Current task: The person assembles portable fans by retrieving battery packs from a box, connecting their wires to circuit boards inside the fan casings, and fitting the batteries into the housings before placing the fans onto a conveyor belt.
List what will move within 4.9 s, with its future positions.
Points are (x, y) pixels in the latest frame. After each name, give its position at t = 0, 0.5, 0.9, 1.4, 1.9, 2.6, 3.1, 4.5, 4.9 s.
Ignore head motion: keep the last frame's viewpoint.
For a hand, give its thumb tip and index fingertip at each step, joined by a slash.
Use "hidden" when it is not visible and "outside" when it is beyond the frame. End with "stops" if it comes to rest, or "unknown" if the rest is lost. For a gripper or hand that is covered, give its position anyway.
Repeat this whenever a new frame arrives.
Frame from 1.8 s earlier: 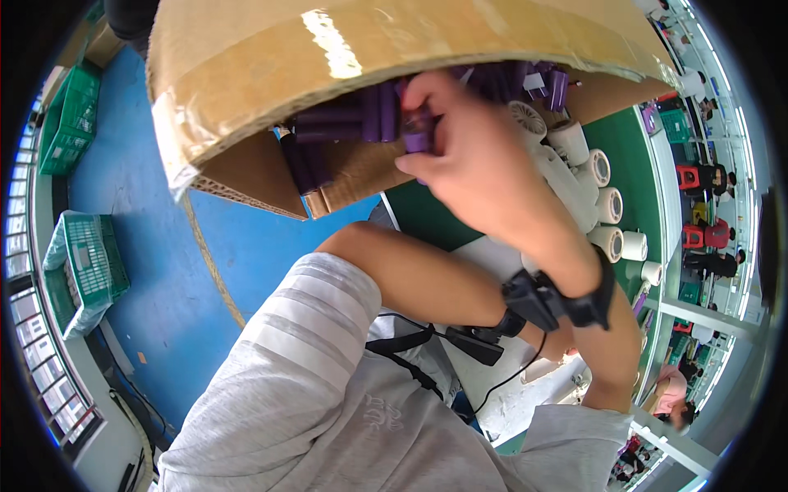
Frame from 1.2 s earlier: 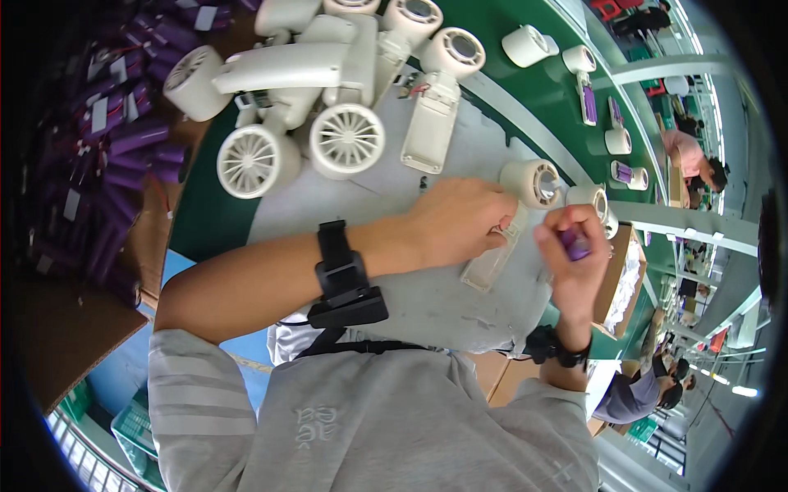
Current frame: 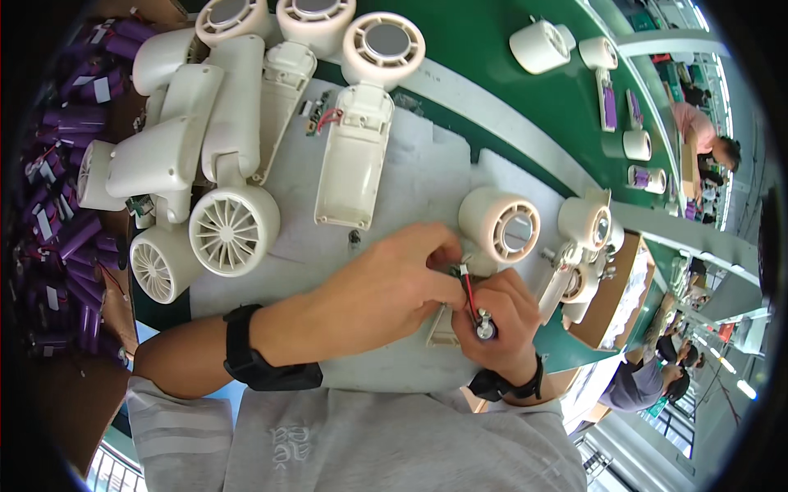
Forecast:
purple battery pack with red lead: (485, 326) (472, 334) (513, 322) (546, 279) (609, 168) (504, 464) (502, 351) (505, 311) (518, 298)
open white fan casing with circuit board: (480, 262) (469, 268) (491, 272) (472, 320) (411, 376) (421, 365) (482, 305) (481, 262) (484, 265)
white handheld fan casing: (542, 46) (542, 46) (542, 46) (599, 93) (527, 124) (302, 163) stops
left hand: (433, 299)/(456, 293) (433, 315)/(446, 307) (453, 303)/(473, 302) (432, 344)/(443, 347) (379, 383)/(396, 395) (395, 374)/(416, 381) (453, 326)/(491, 302) (449, 279)/(477, 262) (458, 281)/(484, 278)
right hand: (463, 300)/(472, 299) (446, 302)/(453, 301) (475, 303)/(491, 303) (624, 122)/(635, 110) (486, 185)/(541, 97) (419, 438)/(442, 411) (470, 325)/(480, 317) (474, 280)/(487, 274) (482, 281)/(499, 274)

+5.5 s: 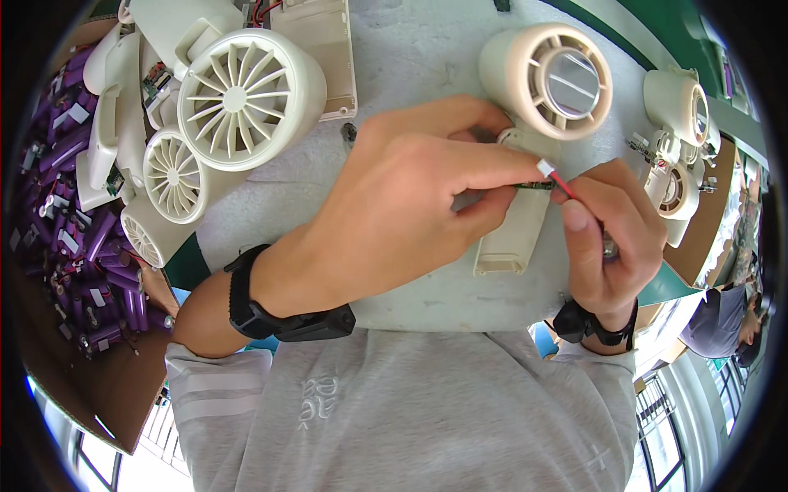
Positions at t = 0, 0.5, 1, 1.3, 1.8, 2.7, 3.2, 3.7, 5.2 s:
purple battery pack with red lead: (608, 245) (588, 242) (591, 248) (575, 243) (557, 247) (557, 251) (561, 232) (566, 225) (589, 337)
open white fan casing with circuit board: (531, 141) (523, 131) (521, 135) (521, 137) (521, 136) (519, 141) (520, 151) (517, 153) (560, 355)
left hand: (487, 185)/(534, 169) (505, 188)/(530, 161) (499, 188)/(526, 158) (491, 191)/(529, 157) (490, 191)/(529, 160) (468, 182)/(528, 166) (471, 195)/(527, 178) (472, 189)/(520, 176) (480, 384)/(568, 382)
right hand: (554, 201)/(565, 185) (538, 198)/(541, 191) (540, 195)/(544, 184) (529, 200)/(534, 191) (512, 208)/(518, 196) (510, 213)/(516, 204) (527, 202)/(546, 162) (518, 198)/(538, 161) (599, 366)/(609, 364)

